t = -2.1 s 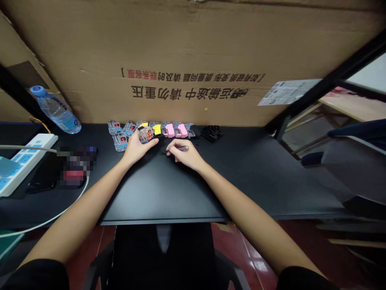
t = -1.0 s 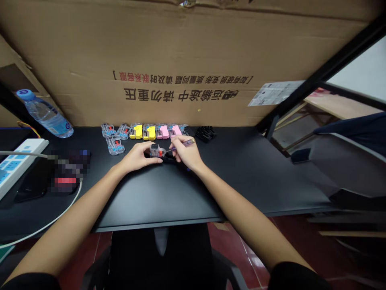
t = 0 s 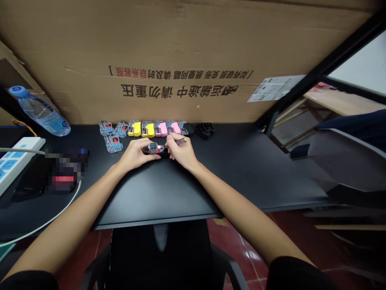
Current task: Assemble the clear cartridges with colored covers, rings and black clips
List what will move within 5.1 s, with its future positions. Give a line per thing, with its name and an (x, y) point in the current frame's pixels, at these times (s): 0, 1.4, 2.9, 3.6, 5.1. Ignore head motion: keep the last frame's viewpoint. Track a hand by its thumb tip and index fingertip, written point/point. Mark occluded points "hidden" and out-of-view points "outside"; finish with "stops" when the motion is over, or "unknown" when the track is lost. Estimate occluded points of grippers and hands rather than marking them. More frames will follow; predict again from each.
purple screwdriver: (177, 142) (174, 146) (207, 130) (187, 134) (187, 129)
black cartridge cover: (165, 152) (165, 153) (200, 130) hidden hidden
left hand: (163, 156)/(159, 149) (158, 155)/(156, 154) (157, 151)/(156, 140) (141, 150)/(148, 155) (135, 143)/(140, 146)
right hand: (164, 136)/(169, 147) (162, 142)/(168, 153) (202, 136)/(204, 132) (183, 135)/(182, 127) (180, 132)/(186, 123)

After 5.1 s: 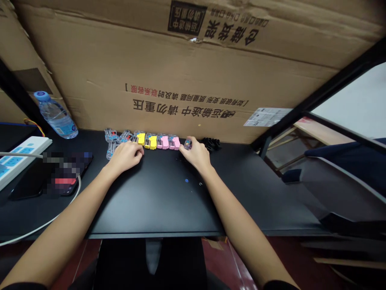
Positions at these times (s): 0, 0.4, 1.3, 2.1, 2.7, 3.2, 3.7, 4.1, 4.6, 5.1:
purple screwdriver: (188, 144) (215, 138) (213, 144) (215, 147) (208, 142) (171, 162) (168, 164) (171, 164) (181, 152) (181, 159)
clear cartridge: (186, 143) (204, 133) (155, 160) (154, 160) (155, 160) (155, 158) (155, 156) (153, 158) (150, 158) (155, 162)
black cartridge cover: hidden (203, 149) (163, 165) (162, 165) (163, 165) (165, 163) (164, 165) (164, 165) (163, 166) (167, 167)
left hand: (138, 152)/(142, 156) (138, 152)/(142, 156) (158, 165)/(158, 159) (157, 165)/(157, 158) (158, 164)/(158, 158) (158, 161)/(157, 157) (161, 156)/(158, 154) (162, 166)/(158, 158) (160, 169)/(156, 163) (164, 173)/(159, 165)
right hand: (181, 146)/(187, 138) (208, 135)/(211, 130) (200, 144)/(208, 151) (203, 147)/(213, 149) (200, 140)/(206, 143) (163, 167)/(164, 163) (159, 171)/(167, 169) (164, 171)/(169, 169) (177, 149)/(170, 153) (173, 148)/(168, 163)

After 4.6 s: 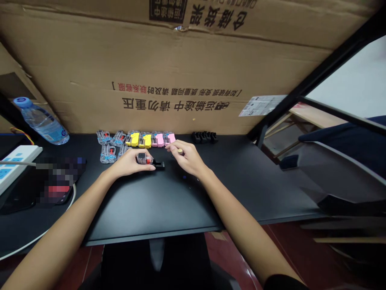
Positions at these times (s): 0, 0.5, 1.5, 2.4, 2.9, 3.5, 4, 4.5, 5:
purple screwdriver: (176, 149) (175, 157) (175, 154) (174, 157) (179, 152) (176, 155) (175, 151) (174, 149) (180, 149)
clear cartridge: (144, 159) (148, 162) (148, 159) (149, 160) (149, 159) (150, 161) (150, 162) (151, 163) (147, 157)
left hand: (155, 168)/(151, 163) (160, 172)/(155, 164) (161, 169)/(160, 159) (161, 169)/(159, 160) (161, 169)/(159, 159) (161, 171)/(160, 160) (161, 173)/(161, 162) (163, 176)/(162, 164) (160, 166)/(157, 155)
right hand: (171, 146)/(165, 151) (166, 146)/(163, 161) (162, 146)/(164, 157) (162, 150)/(167, 162) (168, 142)/(168, 154) (162, 147)/(167, 159) (162, 147)/(165, 156) (161, 147)/(165, 154) (176, 135)/(172, 150)

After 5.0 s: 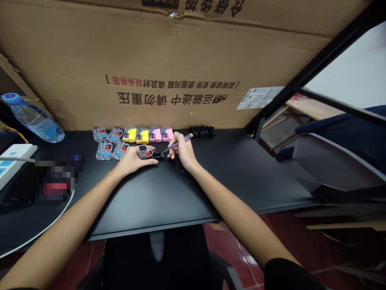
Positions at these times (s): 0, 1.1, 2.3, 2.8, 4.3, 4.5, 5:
purple screwdriver: (178, 143) (173, 146) (163, 150) (177, 146) (165, 155) stops
clear cartridge: (145, 152) (142, 149) (133, 142) (134, 141) (147, 149) stops
black cartridge cover: (157, 156) (154, 150) (143, 142) (145, 144) (154, 156) stops
left hand: (158, 161)/(155, 151) (155, 155)/(151, 147) (142, 145)/(139, 138) (145, 147)/(137, 133) (151, 154)/(151, 150) (151, 153)/(151, 150) (149, 152)/(148, 149)
right hand: (174, 130)/(170, 145) (160, 140)/(162, 154) (154, 147)/(152, 150) (171, 145)/(171, 151) (158, 153)/(159, 157) (158, 153)/(157, 155) (155, 159)/(154, 156)

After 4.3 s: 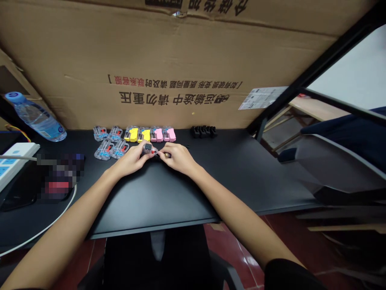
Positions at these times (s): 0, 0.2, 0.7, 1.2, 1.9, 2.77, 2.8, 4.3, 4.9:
purple screwdriver: (166, 155) (165, 155) (165, 156) (165, 156) (170, 152) (192, 136) (188, 137) (178, 142) (177, 144)
clear cartridge: (148, 149) (148, 148) (146, 148) (148, 149) (147, 148) (144, 158) (144, 158) hidden (127, 150)
black cartridge cover: (156, 155) (156, 155) (158, 155) (158, 153) (159, 152) hidden hidden (189, 131) (189, 131)
cartridge with pink cover: (169, 135) (169, 135) (169, 135) (169, 135) (169, 135) (169, 135) (169, 135) (162, 137) (152, 137)
left hand: (153, 154)/(153, 149) (153, 153)/(152, 149) (151, 151)/(150, 148) (152, 153)/(152, 148) (150, 151)/(149, 148) (155, 159)/(155, 160) (155, 159)/(155, 161) (153, 152)/(157, 139) (143, 135)/(146, 132)
right hand: (160, 153)/(160, 157) (160, 153)/(158, 155) (156, 158)/(155, 155) (159, 157)/(156, 157) (164, 152)/(162, 153) (187, 133)/(182, 130) (184, 134)/(180, 131) (165, 143)/(162, 132) (158, 144)/(158, 145)

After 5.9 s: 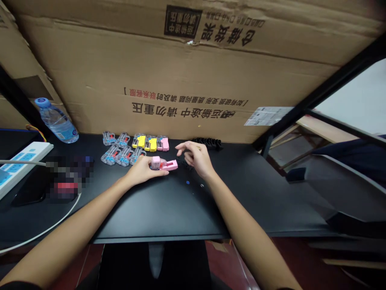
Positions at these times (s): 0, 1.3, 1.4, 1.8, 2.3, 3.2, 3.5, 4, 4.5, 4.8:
purple screwdriver: (188, 153) (185, 154) (184, 156) (183, 157) (174, 149) (178, 153) (184, 155) stops
left hand: (169, 173)/(166, 165) (168, 173)/(164, 165) (169, 174)/(167, 161) (169, 175)/(168, 163) (170, 178)/(169, 169) (170, 182)/(171, 169) (169, 177)/(168, 164) (169, 176)/(169, 165) stops
right hand: (184, 141)/(178, 148) (174, 145)/(184, 155) (173, 147)/(184, 157) (174, 148)/(183, 156) (164, 149)/(168, 160) (167, 149)/(172, 157) (171, 146)/(175, 159) (168, 148)/(172, 160) stops

